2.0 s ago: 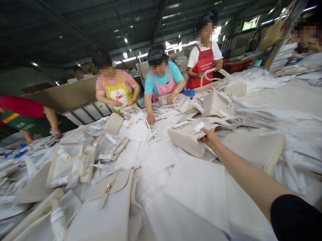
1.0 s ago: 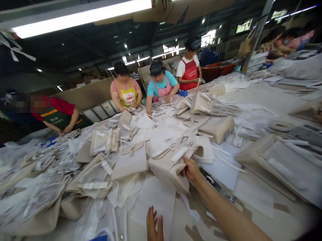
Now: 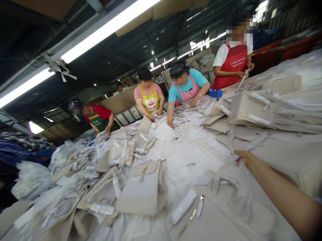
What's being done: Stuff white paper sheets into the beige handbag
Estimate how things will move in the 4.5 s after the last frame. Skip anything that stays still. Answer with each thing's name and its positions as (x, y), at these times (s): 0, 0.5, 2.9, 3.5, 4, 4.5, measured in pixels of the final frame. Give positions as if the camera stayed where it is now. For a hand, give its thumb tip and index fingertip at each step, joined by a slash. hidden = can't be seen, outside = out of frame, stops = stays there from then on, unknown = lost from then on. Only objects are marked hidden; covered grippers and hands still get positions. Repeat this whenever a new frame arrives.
beige handbag with wrapped handles and gold zipper: (211, 218) outside outside outside outside outside
right hand: (233, 151)/(234, 151) (220, 130)/(224, 138) (208, 218)/(207, 212) (123, 226)/(127, 200) (148, 195)/(150, 180) (147, 219)/(152, 214)

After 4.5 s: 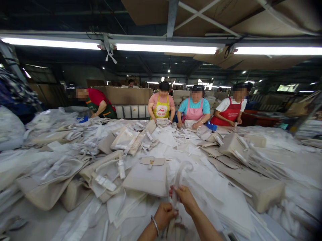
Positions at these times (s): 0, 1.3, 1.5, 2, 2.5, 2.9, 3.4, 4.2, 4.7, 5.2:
beige handbag with wrapped handles and gold zipper: (178, 233) outside outside outside outside outside outside outside outside outside
white paper sheet: (224, 198) (224, 198) (224, 198) (224, 198) (224, 198) (224, 198) (224, 198) (229, 205) (221, 177) (247, 238)
left hand: (179, 214)/(173, 220) (166, 237)/(166, 231) (170, 229)/(170, 220) (173, 229)/(171, 227) (166, 230)/(163, 229) (168, 227)/(165, 226) outside outside unknown
right hand: (174, 188)/(171, 189) (174, 233)/outside (176, 235)/(180, 237) (194, 235)/(193, 239) (206, 196)/(202, 194) (204, 196)/(202, 192) outside (220, 201)/(222, 201) (238, 190)/(239, 193) outside

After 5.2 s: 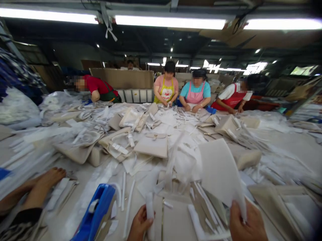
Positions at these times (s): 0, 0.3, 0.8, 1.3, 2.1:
beige handbag with wrapped handles and gold zipper: (174, 221) (165, 228) (177, 236) outside outside
white paper sheet: (221, 173) (187, 179) (172, 188) (176, 201) (181, 206)
left hand: (154, 213)/(151, 200) (152, 222)/(150, 209) (153, 220)/(150, 209) (158, 217)/(156, 204) (154, 216)/(158, 208)
right hand: (235, 199)/(241, 192) (181, 221)/(174, 203) (188, 190)/(194, 184) (190, 210)/(194, 212) (198, 215)/(198, 209)

